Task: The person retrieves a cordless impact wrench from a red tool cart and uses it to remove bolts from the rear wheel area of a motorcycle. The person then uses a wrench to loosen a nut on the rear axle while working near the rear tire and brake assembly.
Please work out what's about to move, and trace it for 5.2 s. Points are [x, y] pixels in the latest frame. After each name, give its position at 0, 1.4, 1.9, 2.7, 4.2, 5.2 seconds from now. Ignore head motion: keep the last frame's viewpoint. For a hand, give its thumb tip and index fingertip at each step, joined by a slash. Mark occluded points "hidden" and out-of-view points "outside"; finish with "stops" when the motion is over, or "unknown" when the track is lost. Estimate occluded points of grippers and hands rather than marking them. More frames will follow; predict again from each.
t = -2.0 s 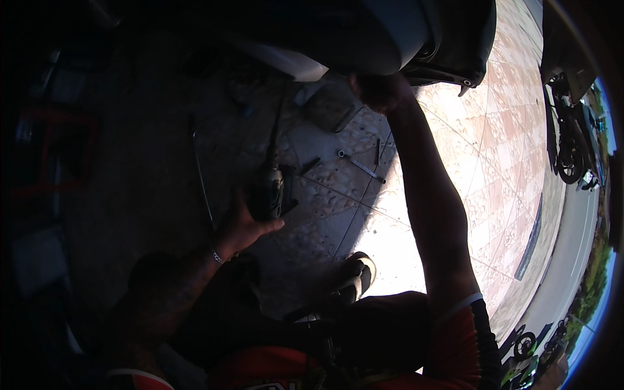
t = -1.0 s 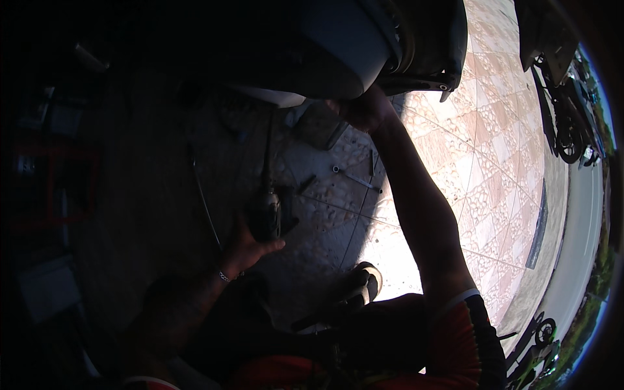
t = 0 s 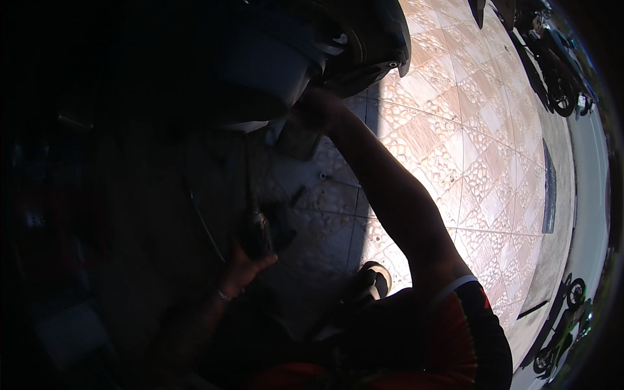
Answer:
black rear mudguard with bracket: [382, 49] [382, 49] [382, 49] [389, 58] [392, 60] [397, 60]
left hand: [275, 257]/[250, 223] [270, 256]/[258, 231] [271, 256]/[260, 232] stops
right hand: [294, 83]/[281, 83] [272, 84]/[264, 87] [275, 85]/[267, 88] [306, 75]/[308, 72] [309, 87]/[320, 79] [314, 91]/[323, 83]

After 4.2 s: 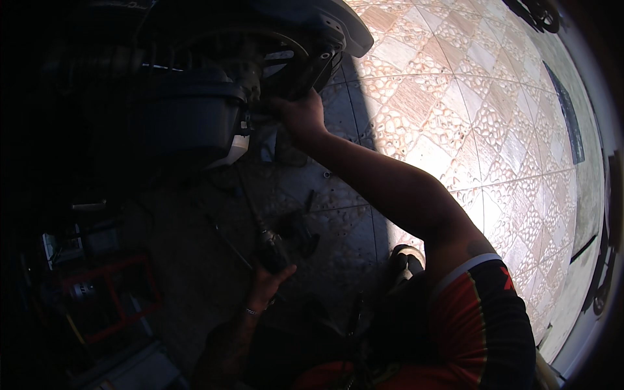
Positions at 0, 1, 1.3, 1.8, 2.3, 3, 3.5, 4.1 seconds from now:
black rear mudguard with bracket: [333, 41] [336, 39] [346, 34] [413, 44] [414, 72] [409, 68] [409, 65] [395, 58]
right hand: [269, 101]/[280, 88] [275, 104]/[283, 91] [289, 99]/[297, 83] [349, 88]/[358, 87] [376, 107]/[377, 111] [375, 105]/[379, 110] [374, 104]/[393, 109] [371, 109]/[378, 114]

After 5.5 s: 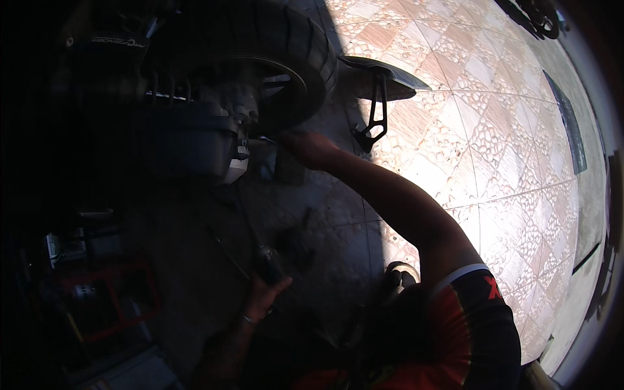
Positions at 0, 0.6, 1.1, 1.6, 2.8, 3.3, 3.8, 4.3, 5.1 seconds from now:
cordless impact wrench with extension: [269, 265] [270, 267] [275, 266] [287, 258] [268, 266] [266, 268] [264, 272] stops
silver wrench: [273, 140] [259, 136] [263, 137] hidden [356, 195] [380, 194] [380, 194] [340, 171] [266, 134]
left hand: [290, 281]/[274, 258] [293, 281]/[273, 257] [298, 278]/[275, 255] [307, 274]/[286, 259] [292, 277]/[276, 262] [287, 279]/[273, 264] [283, 283]/[268, 264] [280, 286]/[265, 272] [282, 283]/[264, 268]
right hand: [286, 147]/[279, 139] [273, 146]/[260, 134] [278, 144]/[276, 138] [281, 149]/[281, 145] [360, 203]/[362, 202] [249, 150]/[245, 146] [244, 156]/[240, 151] [354, 201]/[354, 194] [262, 151]/[259, 150]

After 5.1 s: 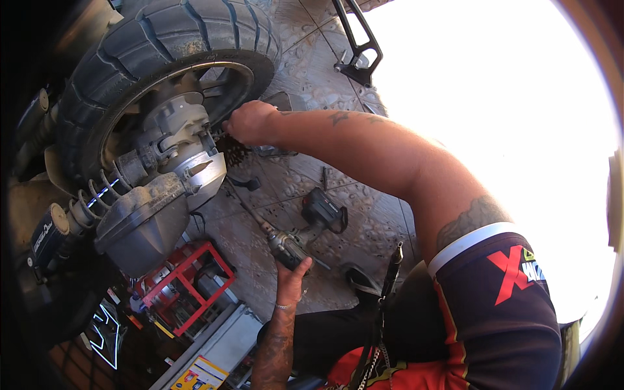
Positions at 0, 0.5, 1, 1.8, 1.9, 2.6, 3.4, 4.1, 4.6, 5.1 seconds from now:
cordless impact wrench with extension: [287, 250] [290, 251] [291, 251] [296, 248] [296, 247] [292, 245] [297, 246] [293, 247] [296, 244] [298, 243]
silver wrench: [220, 132] [224, 135] [223, 131] hidden hidden hidden [342, 151] [358, 141] [370, 135] [370, 135]
left hand: [308, 260]/[292, 243] [311, 260]/[293, 241] [313, 261]/[293, 241] [320, 252]/[305, 238] [320, 252]/[306, 239] [317, 254]/[299, 234] [319, 253]/[303, 235] [318, 255]/[299, 235] [319, 253]/[302, 231] [320, 252]/[302, 231]
right hand: [241, 134]/[240, 130] [240, 137]/[233, 129] [227, 129]/[251, 129] [249, 130]/[231, 125] [251, 130]/[233, 125] [244, 141]/[244, 123] [370, 149]/[366, 145] [286, 135]/[283, 116] [228, 118]/[226, 123] [225, 118]/[220, 123]

